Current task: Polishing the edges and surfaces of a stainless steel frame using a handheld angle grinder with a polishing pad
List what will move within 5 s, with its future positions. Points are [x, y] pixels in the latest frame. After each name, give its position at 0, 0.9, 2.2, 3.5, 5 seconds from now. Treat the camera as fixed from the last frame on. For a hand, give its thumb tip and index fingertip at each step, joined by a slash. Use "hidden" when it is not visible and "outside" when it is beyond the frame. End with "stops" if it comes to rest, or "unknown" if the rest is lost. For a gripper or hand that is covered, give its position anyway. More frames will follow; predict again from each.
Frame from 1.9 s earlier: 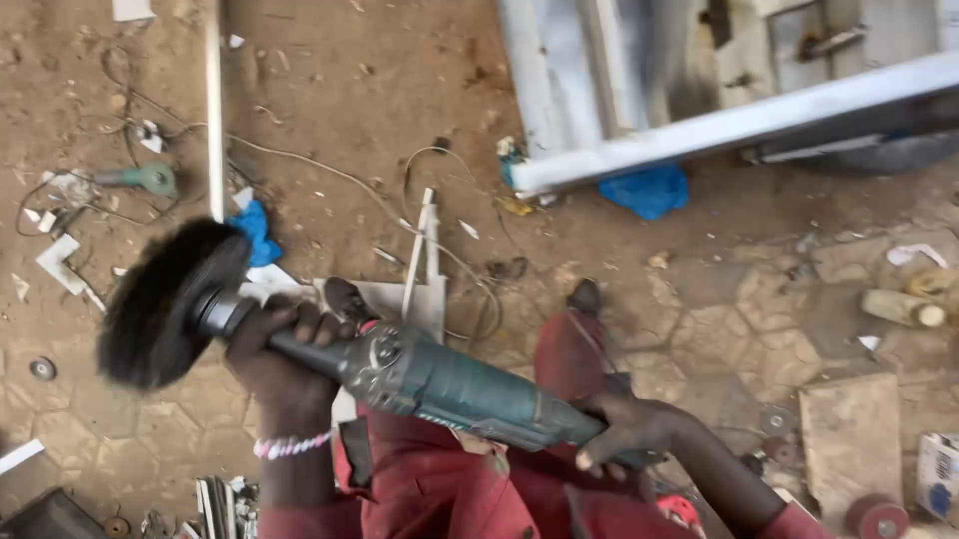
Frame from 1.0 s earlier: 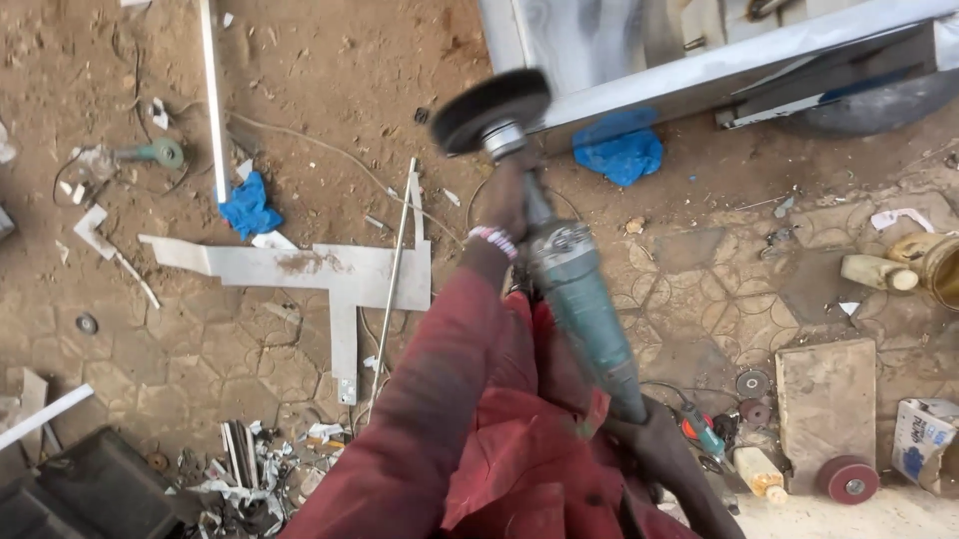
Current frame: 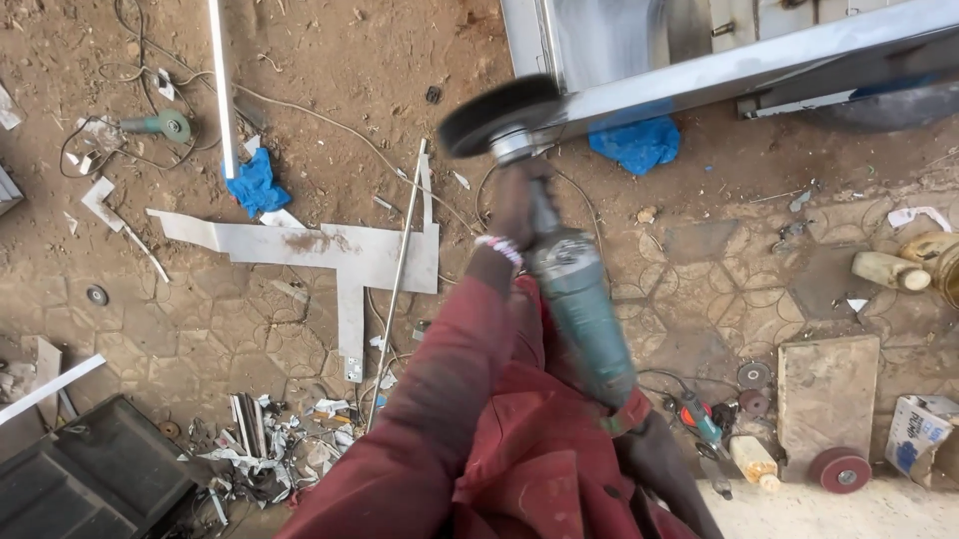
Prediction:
teal grinder with black polishing wheel: [563, 264] [629, 256] [758, 238] outside outside
left hand: [557, 174]/[549, 177] [622, 156]/[631, 157] [773, 137]/[770, 143] outside outside
right hand: [625, 435]/[637, 442] [646, 439]/[654, 442] [764, 413]/[779, 418] outside outside

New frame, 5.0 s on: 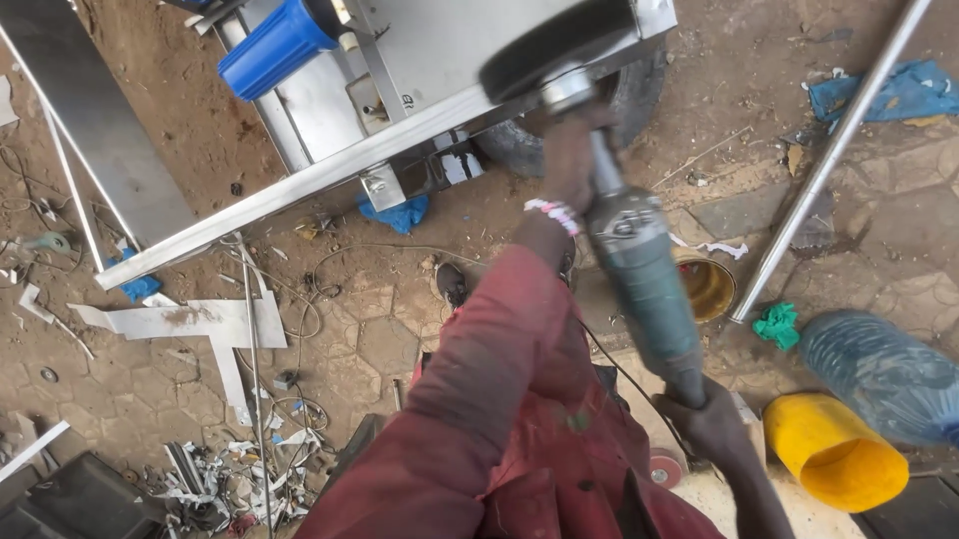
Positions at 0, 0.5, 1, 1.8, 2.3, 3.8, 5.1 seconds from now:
teal grinder with black polishing wheel: [628, 231] [578, 231] [615, 216] [649, 231] [503, 271] [577, 227] [460, 296]
left hand: [616, 120]/[616, 127] [563, 128]/[567, 131] [598, 106]/[607, 100] [636, 119]/[642, 117] [463, 187]/[456, 193] [569, 124]/[569, 135] [423, 235]/[426, 234]
right hand: [657, 400]/[671, 405] [633, 401]/[653, 404] [645, 407]/[665, 414] [672, 399]/[691, 409] [573, 397]/[591, 372] [588, 404]/[600, 406] [494, 415]/[510, 408]

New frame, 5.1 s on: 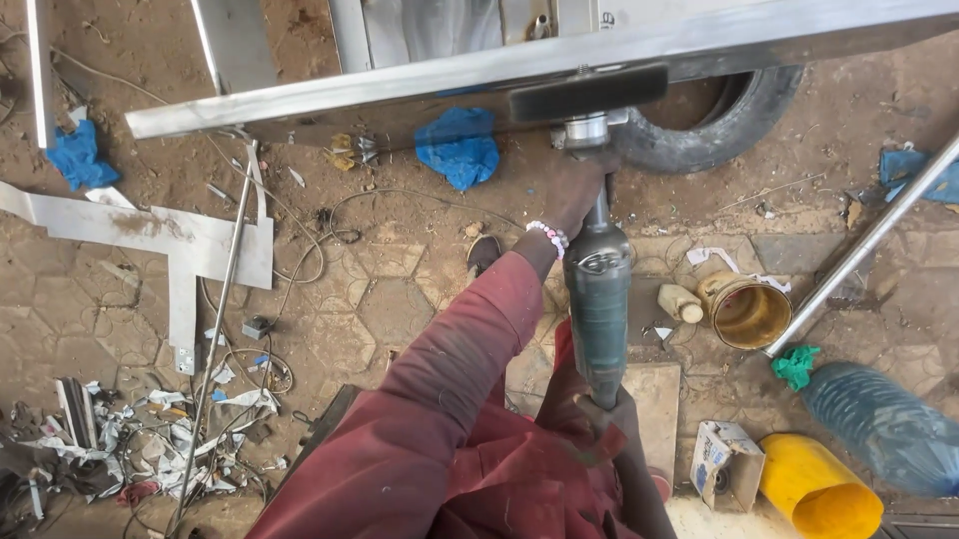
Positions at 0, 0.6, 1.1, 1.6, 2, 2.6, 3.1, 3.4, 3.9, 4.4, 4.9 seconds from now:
teal grinder with black polishing wheel: [598, 255] [609, 251] [587, 256] [603, 274] [631, 282] [630, 268] [612, 247] [602, 239] [791, 206] [867, 197] [908, 186]
left hand: [624, 166]/[609, 169] [636, 148]/[622, 157] [598, 171]/[601, 178] [615, 185]/[613, 188] [647, 196]/[643, 197] [650, 176]/[648, 179] [630, 158]/[629, 159] [612, 145]/[608, 150] [830, 98]/[829, 110] [950, 65]/[913, 68] outside
right hand: [577, 398]/[591, 394] [588, 384]/[597, 378] [593, 396]/[603, 387] [611, 415]/[622, 415] [628, 427]/[640, 431] [626, 414]/[631, 409] [617, 391]/[624, 385] [628, 394]/[626, 380] [721, 394]/[732, 396] [797, 387]/[806, 385] [825, 388]/[833, 384]

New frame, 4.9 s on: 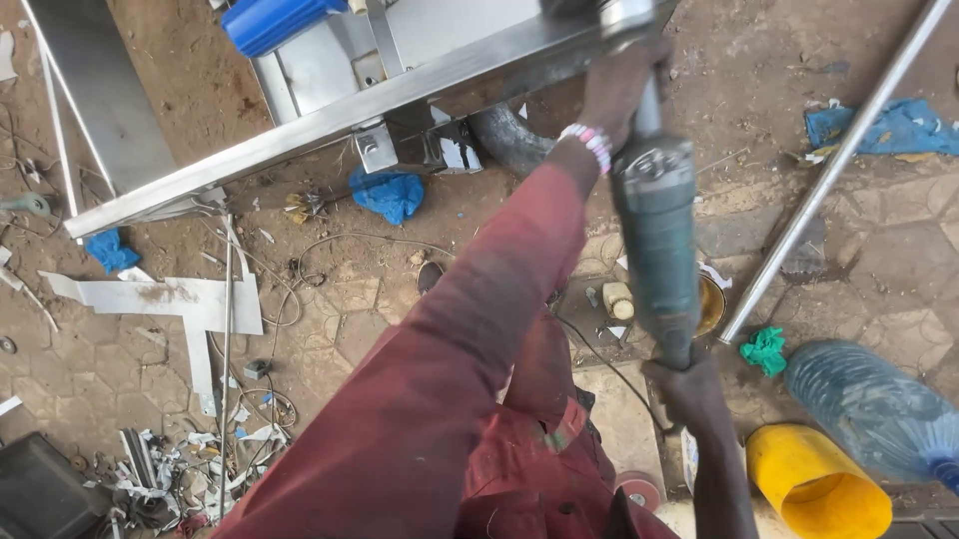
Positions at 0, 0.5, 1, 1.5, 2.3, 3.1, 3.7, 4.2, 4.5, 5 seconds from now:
teal grinder with black polishing wheel: [653, 169] [585, 196] [477, 223] [378, 246] [663, 180] [382, 329] [280, 375] [285, 371] [313, 354] [396, 329]
left hand: [669, 59]/[667, 67] [583, 87]/[586, 91] [456, 136]/[470, 130] [345, 168]/[345, 167] [679, 64]/[675, 84] [303, 281]/[305, 294] [207, 339]/[210, 353] [209, 333]/[214, 347] [224, 329]/[229, 343] [306, 294]/[301, 300]
right hand: [644, 369]/[655, 364] [597, 377]/[606, 372] [512, 393]/[526, 382] [453, 401]/[463, 384] [643, 379]/[653, 374] [644, 448]/[661, 404] unknown

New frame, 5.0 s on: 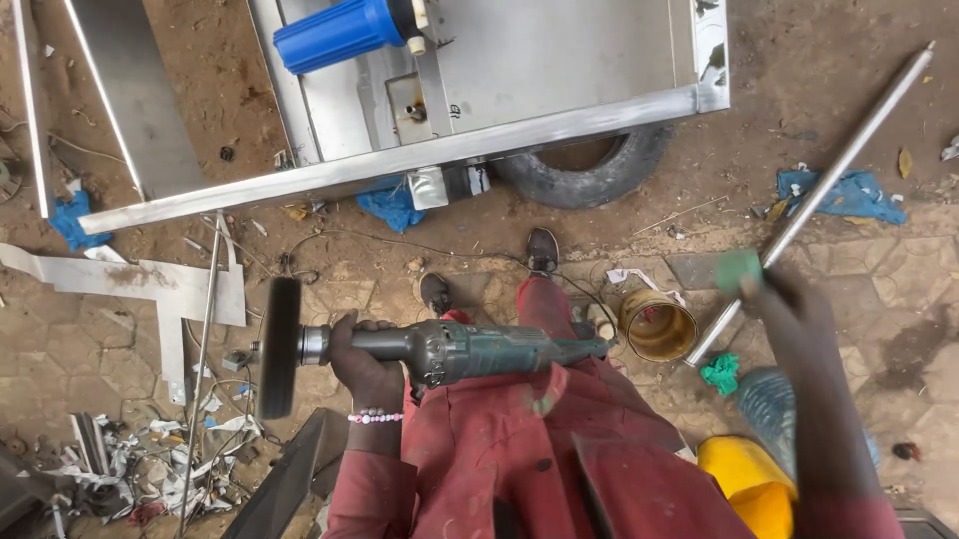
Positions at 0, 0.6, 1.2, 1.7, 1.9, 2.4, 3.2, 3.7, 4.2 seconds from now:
teal grinder with black polishing wheel: [436, 352] [455, 350] [434, 363] [417, 382] [392, 381] [300, 411] [371, 368] [415, 339] [418, 314]
green polishing compound block: [739, 273] [683, 100] [648, 99] [533, 126] [514, 119] [410, 146] [633, 391] hidden hidden
left hand: [356, 315]/[351, 321] [370, 320]/[372, 331] [351, 339]/[354, 352] [333, 364]/[336, 375] [310, 366]/[315, 377] [224, 402]/[220, 415] [282, 350]/[286, 360] [316, 301]/[326, 319] [345, 226]/[341, 244]
right hand: [745, 287]/[736, 272] [663, 107]/[690, 107] [627, 116]/[649, 109] [526, 133]/[548, 123] [503, 134]/[526, 124] [402, 153]/[428, 146] [645, 385]/[628, 381] [643, 432]/[629, 415] [531, 415]/[554, 366]

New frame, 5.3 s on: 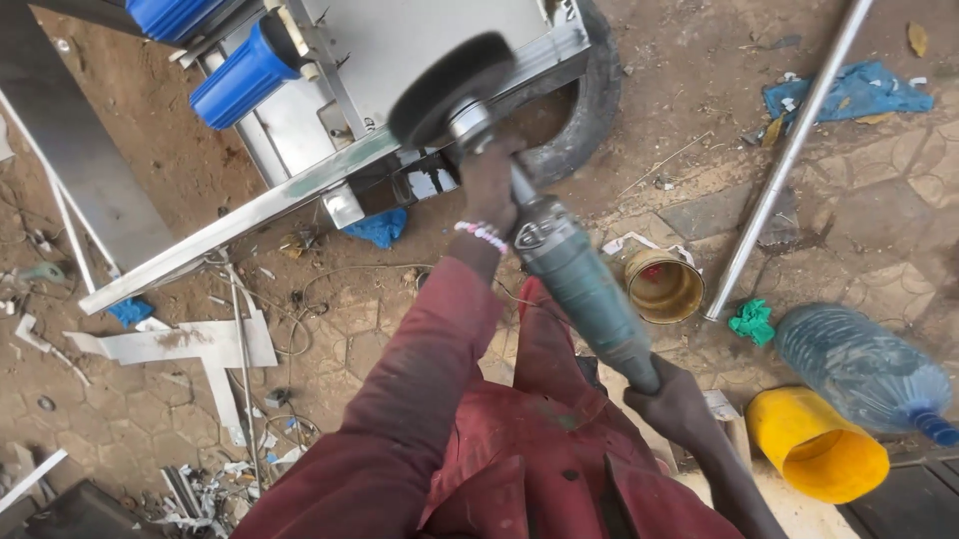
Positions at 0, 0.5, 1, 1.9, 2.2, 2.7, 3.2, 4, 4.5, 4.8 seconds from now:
teal grinder with black polishing wheel: [548, 240] [597, 199] [634, 205] [643, 207] [630, 184] [604, 200] [635, 199] [594, 216] [592, 217] [537, 240]
left hand: [528, 141]/[527, 144] [584, 112]/[586, 106] [624, 110]/[619, 104] [642, 109]/[629, 94] [628, 91]/[625, 84] [600, 107]/[579, 81] [633, 100]/[624, 85] [577, 124]/[574, 127] [567, 132]/[559, 127] [513, 157]/[513, 160]
right hand: [635, 394]/[638, 383] [649, 390]/[656, 384] [669, 401]/[679, 397] [661, 392]/[670, 389] [647, 367]/[660, 363] [637, 377]/[644, 374] [657, 378]/[668, 376] [645, 387]/[655, 379] [635, 391]/[645, 384] [602, 400]/[611, 388]

